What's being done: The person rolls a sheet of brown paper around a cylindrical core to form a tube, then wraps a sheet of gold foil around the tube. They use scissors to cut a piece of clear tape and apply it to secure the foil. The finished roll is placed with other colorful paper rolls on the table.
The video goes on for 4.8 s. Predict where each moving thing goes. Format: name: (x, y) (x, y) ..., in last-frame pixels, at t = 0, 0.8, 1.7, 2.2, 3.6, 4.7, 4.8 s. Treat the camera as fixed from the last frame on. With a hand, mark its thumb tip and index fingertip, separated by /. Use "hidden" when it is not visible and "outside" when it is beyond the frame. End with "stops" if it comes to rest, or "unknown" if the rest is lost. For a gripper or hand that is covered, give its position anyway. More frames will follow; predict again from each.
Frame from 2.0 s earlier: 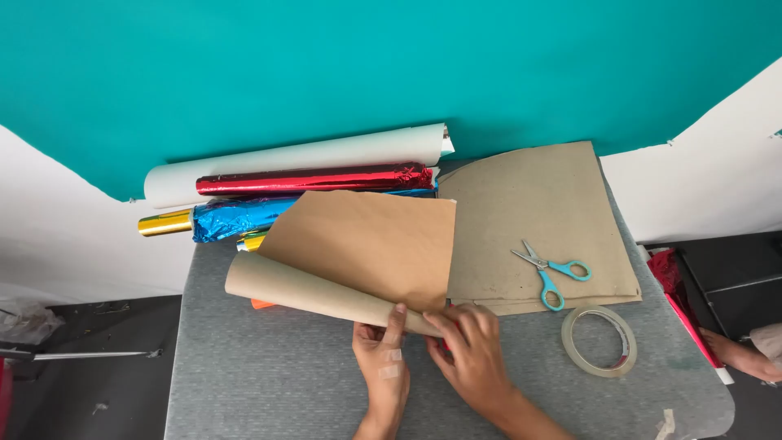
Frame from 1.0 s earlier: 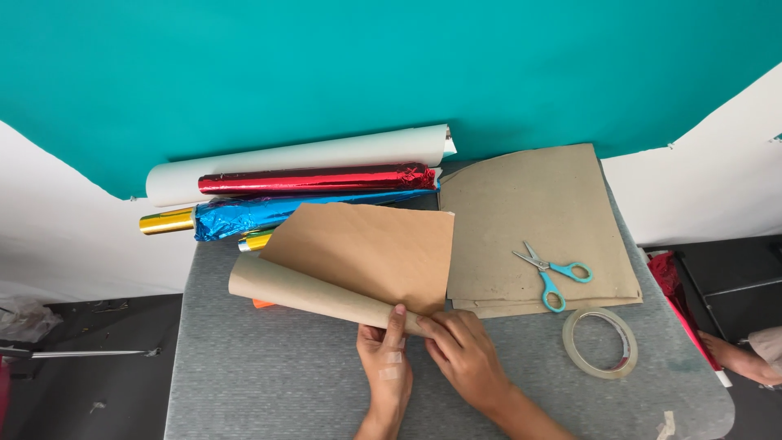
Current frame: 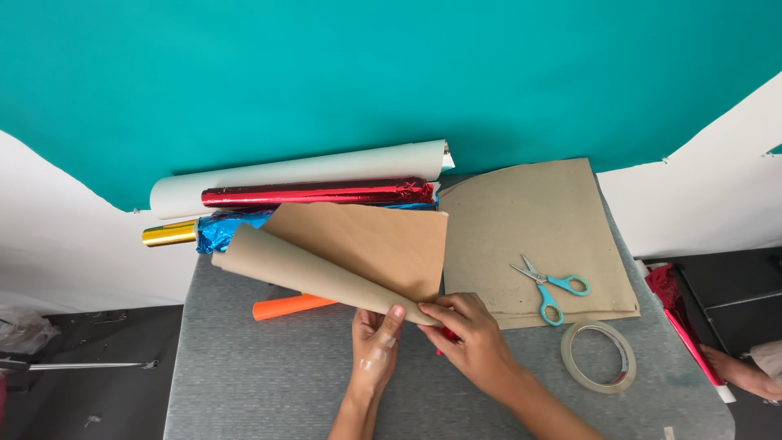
brown paper sheet for the cone: (342, 259) (350, 260) (352, 256) (369, 255) (372, 277) (365, 278) (363, 277)
red toy horn with blue cap: (447, 335) (445, 343) (437, 357) (447, 375) (457, 390) (443, 421) (440, 416)
left hand: (400, 307)/(400, 287) (404, 306)/(395, 302) (403, 306)/(396, 287) (391, 310)/(402, 289) (425, 336)/(416, 304) (373, 312)/(398, 299) (373, 311)/(397, 299)
right hand: (422, 325)/(421, 306) (419, 338)/(421, 324) (416, 342)/(414, 321) (425, 342)/(415, 319) (417, 331)/(420, 359) (418, 405)/(414, 370) (414, 410)/(414, 367)

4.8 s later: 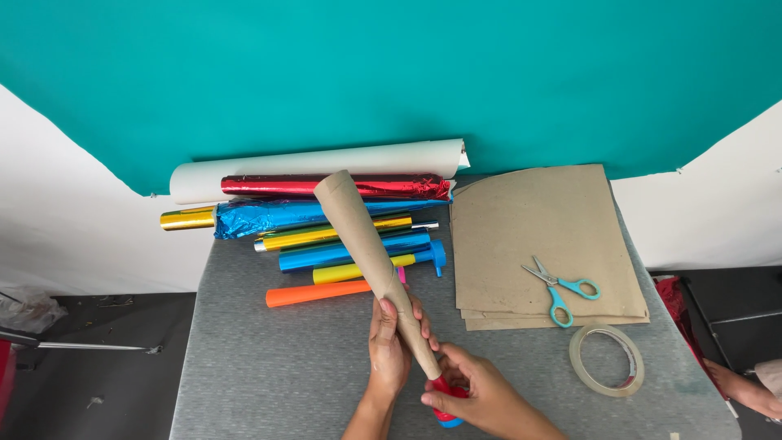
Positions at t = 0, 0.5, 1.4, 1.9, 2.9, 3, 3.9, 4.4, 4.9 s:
brown paper sheet for the cone: (376, 266) (410, 266) (422, 262) (416, 270) (418, 274) (418, 278) (379, 261) (392, 283) (424, 307)
red toy horn with blue cap: (447, 407) (460, 417) (457, 420) (460, 421) (474, 425) (478, 428) (466, 368) (480, 416) hidden
small piece of clear tape: hidden hidden hidden hidden hidden hidden (421, 374) (453, 334) (433, 335)
left hand: (386, 300)/(409, 290) (418, 316)/(437, 292) (430, 311)/(422, 324) (424, 314)/(413, 328) (423, 321)/(409, 293) (421, 325)/(431, 292) (432, 320)/(406, 308) (417, 327)/(404, 315) (428, 346)/(430, 333)
right hand: (422, 400)/(422, 358) (429, 357)/(427, 357) (436, 354)/(436, 347) (433, 359)/(418, 352) (434, 344)/(431, 372) (438, 345)/(431, 375) (424, 357)/(428, 357) (481, 347)/(466, 349) (434, 334)/(441, 341)

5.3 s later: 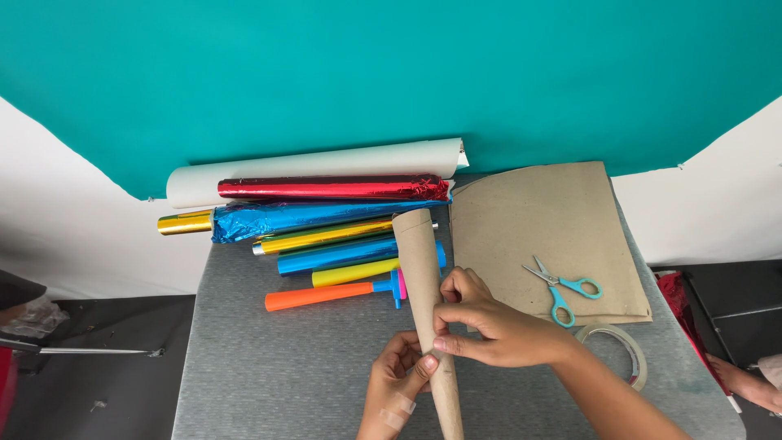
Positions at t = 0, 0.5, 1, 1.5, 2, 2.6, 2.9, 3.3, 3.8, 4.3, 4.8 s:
brown paper sheet for the cone: (428, 313) (423, 313) (423, 314) (426, 317) (416, 314) (435, 321) (434, 322) (404, 287) (371, 287) (416, 317) (418, 326)
red toy horn with blue cap: hidden hidden hidden hidden hidden hidden hidden (486, 424) (518, 334) (548, 252) (420, 171)
left hand: (435, 357)/(433, 343) (434, 356)/(431, 342) (436, 356)/(431, 340) (438, 359)/(432, 344) (427, 357)/(425, 344) (448, 373)/(432, 344) (440, 362)/(440, 348) (421, 324)/(411, 309) (407, 298)/(402, 283) (471, 407)/(473, 359) (441, 298)/(439, 263)
right hand: (434, 343)/(446, 344) (430, 347)/(446, 342) (433, 349)/(449, 341) (437, 352)/(458, 333) (435, 333)/(423, 304) (419, 366)/(424, 310) (437, 348)/(420, 319) (452, 305)/(427, 283) (421, 308)/(409, 283) (462, 304)/(449, 286) (452, 317)/(457, 270)

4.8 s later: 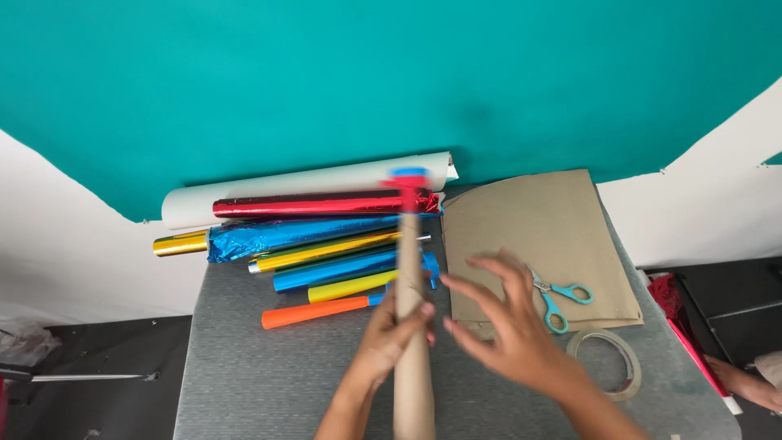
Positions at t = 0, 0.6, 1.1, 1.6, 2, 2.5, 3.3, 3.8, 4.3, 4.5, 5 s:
brown paper sheet for the cone: (412, 336) (381, 323) (357, 327) (353, 325) (356, 325) (411, 338) (410, 336) (419, 334) stops
red toy horn with blue cap: (408, 185) (286, 194) (254, 215) (242, 221) (246, 215) (404, 203) (410, 194) (379, 198) (431, 207) (439, 209) (396, 202)
small piece of clear tape: hidden hidden hidden hidden hidden hidden (431, 356) (448, 313) (427, 313) (427, 321) (421, 313)
left hand: (433, 307)/(430, 273) (364, 280)/(365, 263) (320, 280)/(332, 265) (316, 282)/(324, 268) (324, 283)/(330, 267) (424, 310)/(415, 291) (422, 304)/(417, 284) (400, 299)/(409, 287) (423, 323)/(423, 289) (425, 324)/(426, 291) (420, 320)/(418, 288)
right hand: (444, 325)/(447, 279) (425, 381)/(414, 356) (432, 411)/(425, 376) (442, 379)/(429, 384) (432, 384)/(428, 393) (445, 336)/(445, 324) (449, 365)/(448, 368) (462, 313)/(460, 322) (437, 313)/(440, 314) (433, 319)/(436, 324) (429, 313)/(431, 317)

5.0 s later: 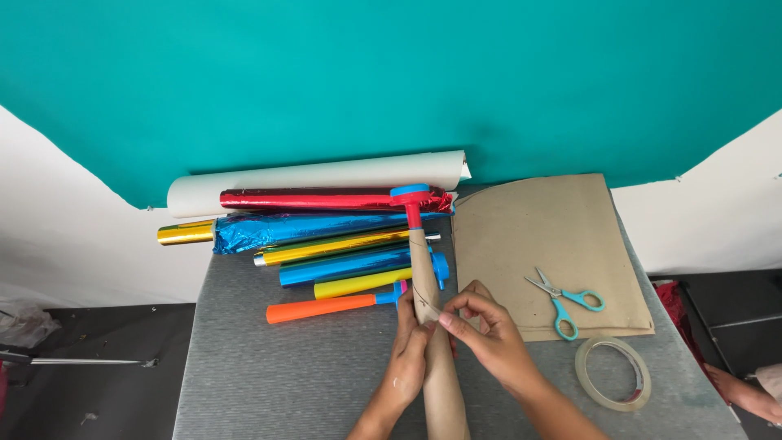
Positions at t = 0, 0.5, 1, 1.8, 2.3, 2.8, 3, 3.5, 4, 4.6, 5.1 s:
brown paper sheet for the cone: (436, 340) (446, 343) (451, 342) (447, 356) (441, 349) (447, 361) (449, 369) (425, 380) (409, 348) (390, 341) (390, 331)
red toy horn with blue cap: (412, 200) (412, 202) (416, 202) (415, 214) (409, 213) (365, 225) (361, 228) (283, 307) (278, 372) (271, 357) (259, 356)
left hand: (432, 323)/(430, 290) (433, 321)/(427, 289) (436, 330)/(425, 292) (428, 311)/(427, 313) (423, 307)/(426, 308) (389, 295)/(410, 289) (390, 297)/(404, 293) (345, 324)/(360, 302) (332, 379)/(314, 364) (318, 354)/(316, 342) (378, 357)/(373, 336)
right hand: (443, 316)/(444, 320) (441, 314)/(447, 321) (440, 315)/(458, 331) (446, 315)/(440, 313) (444, 315)/(432, 307) (431, 359)/(428, 317) (425, 368)/(414, 343) (447, 400)/(434, 350) (449, 341)/(418, 299) (443, 331)/(429, 300) (422, 259)/(415, 237)

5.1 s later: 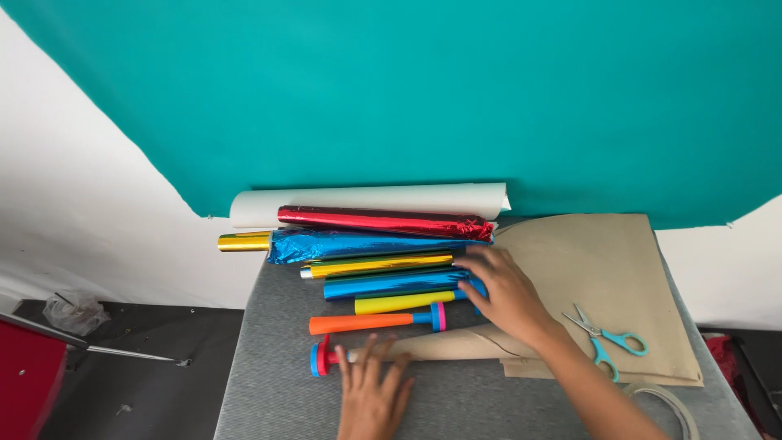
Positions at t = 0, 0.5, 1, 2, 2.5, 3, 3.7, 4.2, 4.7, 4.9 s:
brown paper sheet for the cone: (446, 346) (444, 340) (444, 340) (444, 340) (350, 383) (466, 345) (450, 337) (435, 344) (415, 344) (415, 344)
red toy horn with blue cap: (324, 357) (315, 354) (315, 354) (315, 354) (306, 387) (323, 331) (322, 339) (321, 348) stops
red foil roll: (387, 222) (391, 194) (392, 224) (382, 244) stops
large gold foil roll: (246, 242) (246, 242) (246, 242) (246, 242) (323, 243) (275, 202) (580, 334) (521, 378) (485, 394) (515, 433)
crumpled blue foil roll: (369, 246) (369, 246) (376, 248) (295, 274) stops
left hand: (412, 378)/(410, 356) (419, 322)/(420, 308) (381, 273)/(375, 247) (433, 330)/(413, 285) (458, 392)/(467, 374) (451, 365)/(470, 332) (437, 344)/(442, 324) (453, 375)/(448, 346) (477, 400)/(434, 344) (447, 408)/(386, 361)
right hand: (461, 285)/(456, 263) (466, 231)/(459, 203) (456, 244)/(447, 207) (404, 238)/(390, 230) (334, 241)/(335, 248) (376, 206)/(366, 182) (599, 377)/(549, 335) (530, 394)/(516, 357) (528, 398)/(512, 363) (541, 403)/(514, 377)

